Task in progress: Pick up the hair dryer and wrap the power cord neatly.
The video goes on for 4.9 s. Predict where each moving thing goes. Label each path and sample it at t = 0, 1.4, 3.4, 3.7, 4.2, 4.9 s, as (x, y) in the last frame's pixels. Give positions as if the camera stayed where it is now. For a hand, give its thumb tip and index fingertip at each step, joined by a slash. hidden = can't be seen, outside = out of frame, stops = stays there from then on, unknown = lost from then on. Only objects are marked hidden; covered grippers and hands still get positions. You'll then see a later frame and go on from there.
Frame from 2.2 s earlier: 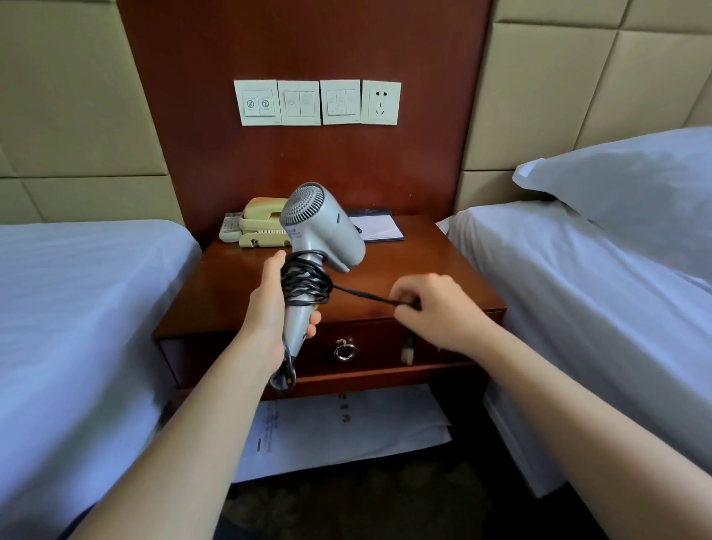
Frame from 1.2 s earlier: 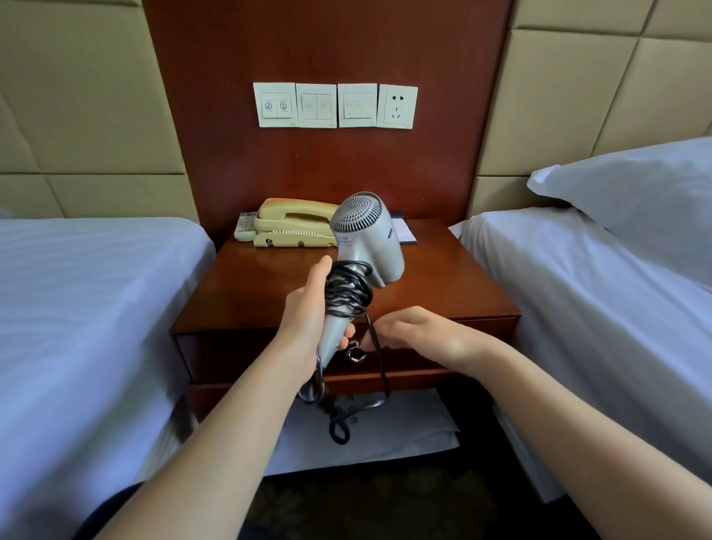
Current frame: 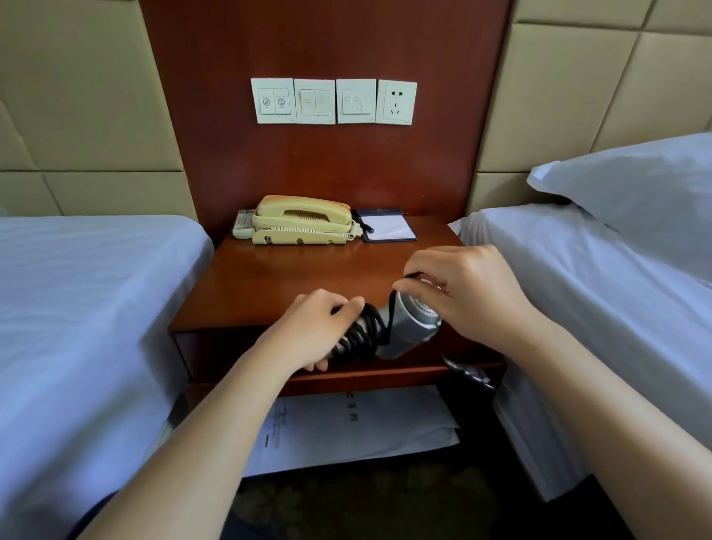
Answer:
silver hair dryer with black cord: (380, 328) (404, 334) (378, 253) (381, 249) (368, 242) (358, 260)
left hand: (363, 290)/(360, 320) (355, 297)/(385, 283) (354, 238)/(416, 306) (344, 247)/(401, 294) (350, 240)/(392, 286) (342, 271)/(348, 287)
right hand: (394, 274)/(409, 283) (416, 306)/(435, 311) (374, 271)/(373, 277) (383, 280)/(374, 283) (360, 288)/(378, 280) (354, 283)/(367, 277)

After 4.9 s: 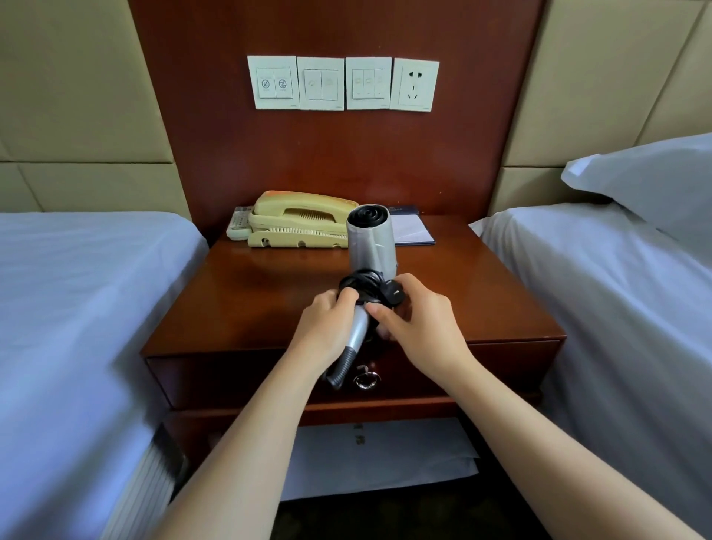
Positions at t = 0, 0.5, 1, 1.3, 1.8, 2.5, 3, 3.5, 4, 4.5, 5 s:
silver hair dryer with black cord: (370, 274) (369, 278) (372, 278) (375, 277) (388, 280) (386, 279) (385, 277) (390, 274) (401, 272) (399, 276) (391, 273)
left hand: (350, 287)/(357, 305) (333, 288)/(329, 295) (339, 295)/(327, 313) (330, 290)/(317, 307) (342, 280)/(347, 302) (339, 290)/(331, 311) (331, 272)/(337, 287) (358, 286)/(356, 304) (372, 284)/(378, 289) (367, 288)/(372, 284) (364, 281)/(367, 289)
right hand: (365, 303)/(381, 295) (347, 306)/(370, 306) (369, 298)/(374, 303) (374, 293)/(370, 275) (361, 304)/(362, 266) (373, 297)/(371, 270) (376, 305)/(378, 277) (383, 275)/(387, 258) (379, 280)/(377, 269) (376, 290)/(380, 273) (385, 293)/(390, 276)

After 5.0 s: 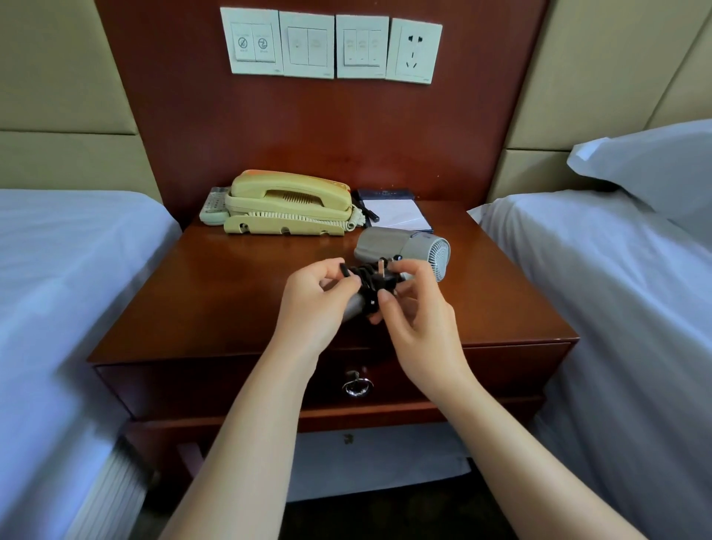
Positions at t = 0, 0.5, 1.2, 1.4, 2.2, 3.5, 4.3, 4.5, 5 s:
silver hair dryer with black cord: (387, 267) (386, 268) (390, 270) (390, 268) (398, 263) (396, 256) (386, 256) (385, 255) (377, 251)
left hand: (355, 275)/(360, 285) (352, 263)/(355, 284) (355, 265)/(356, 290) (354, 266)/(358, 286) (374, 278)/(367, 284) (378, 286)/(389, 284) (381, 293)/(372, 291) (372, 293)/(369, 294) (370, 288)/(365, 294)
right hand: (380, 290)/(386, 270) (363, 314)/(374, 291) (371, 306)/(387, 305) (372, 306)/(387, 302) (383, 294)/(398, 292) (396, 288)/(417, 289) (396, 283)/(403, 296) (387, 291)/(398, 293) (385, 292)/(393, 293)

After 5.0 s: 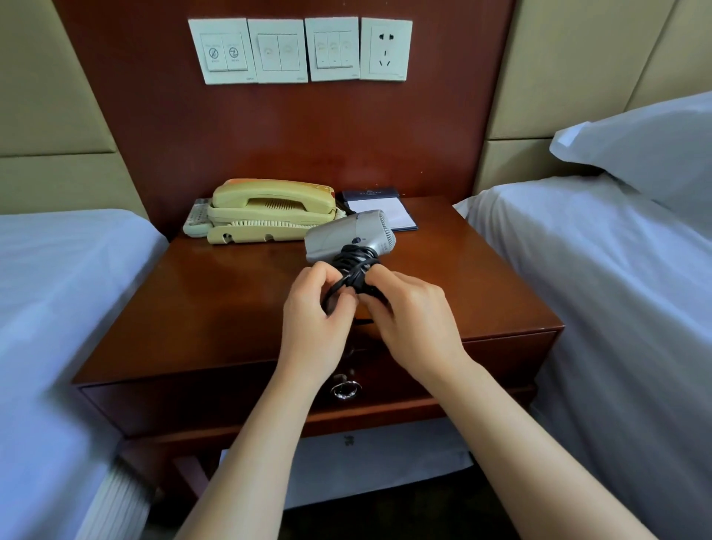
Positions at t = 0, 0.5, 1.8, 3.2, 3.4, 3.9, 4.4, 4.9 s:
silver hair dryer with black cord: (354, 254) (355, 255) (364, 263) (379, 251) (380, 252) (386, 251) (388, 250) (409, 240)
left hand: (349, 291)/(344, 298) (351, 276)/(353, 294) (321, 294)/(329, 316) (384, 248)/(373, 277) (361, 250)/(360, 280) (340, 267)/(349, 276) (360, 270)/(367, 272) (397, 277)/(385, 249)
right hand: (364, 294)/(372, 294) (363, 283)/(370, 279) (348, 301)/(354, 305) (361, 311)/(377, 270) (360, 316)/(380, 267) (380, 300)/(401, 268) (400, 283)/(420, 253) (440, 275)/(438, 267)

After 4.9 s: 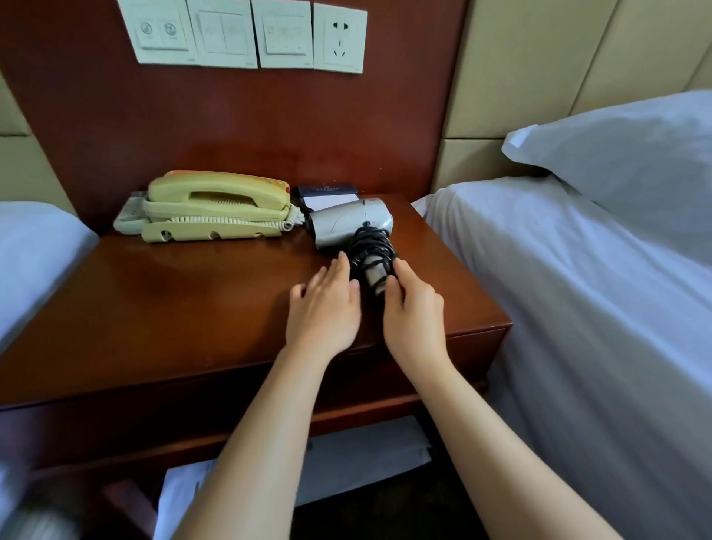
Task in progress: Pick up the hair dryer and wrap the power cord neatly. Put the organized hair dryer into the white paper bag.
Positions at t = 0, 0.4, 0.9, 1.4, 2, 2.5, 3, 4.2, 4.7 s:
white paper bag with gold logo: (325, 463) (325, 463) (325, 463) (325, 463) (325, 463) (298, 467) (291, 470) outside (359, 369)
left hand: (351, 277)/(339, 248) (370, 275)/(356, 243) (384, 330)/(377, 347) (320, 489)/(304, 535) outside (251, 508)/(249, 518) (229, 522)/(228, 521) (193, 386)/(212, 378) unknown
right hand: (393, 275)/(392, 266) (399, 267)/(405, 264) (416, 299)/(404, 306) (363, 478)/(369, 492) (343, 518)/(349, 522) (326, 487)/(329, 498) (339, 488)/(338, 490) outside unknown

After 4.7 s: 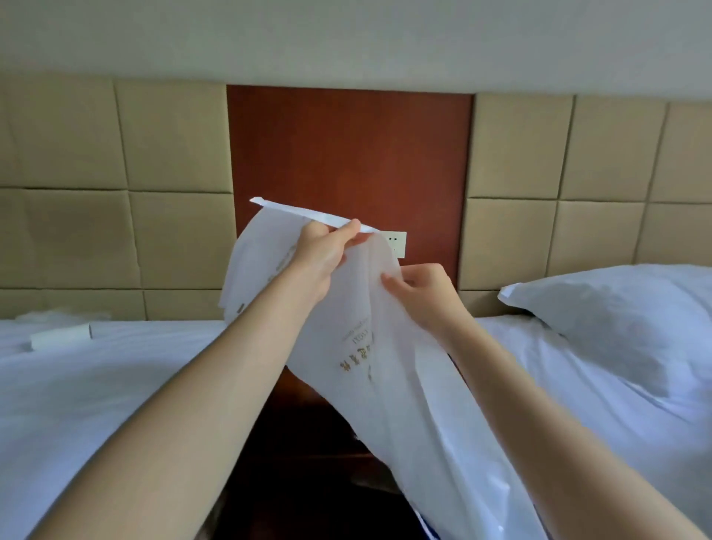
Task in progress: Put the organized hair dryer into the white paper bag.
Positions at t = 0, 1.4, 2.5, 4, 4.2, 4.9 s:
white paper bag with gold logo: (384, 356) (278, 339) (251, 389) (256, 370) stops
left hand: (357, 221)/(359, 228) (199, 335)/(164, 348) (175, 403)/(145, 375) (296, 379)/(288, 359) (303, 382)/(296, 364) (297, 384)/(293, 370)
right hand: (386, 274)/(407, 301) (215, 343)/(227, 346) (320, 355)/(334, 340) (329, 345)/(328, 352) (328, 345)/(327, 352) (330, 367)/(326, 375)

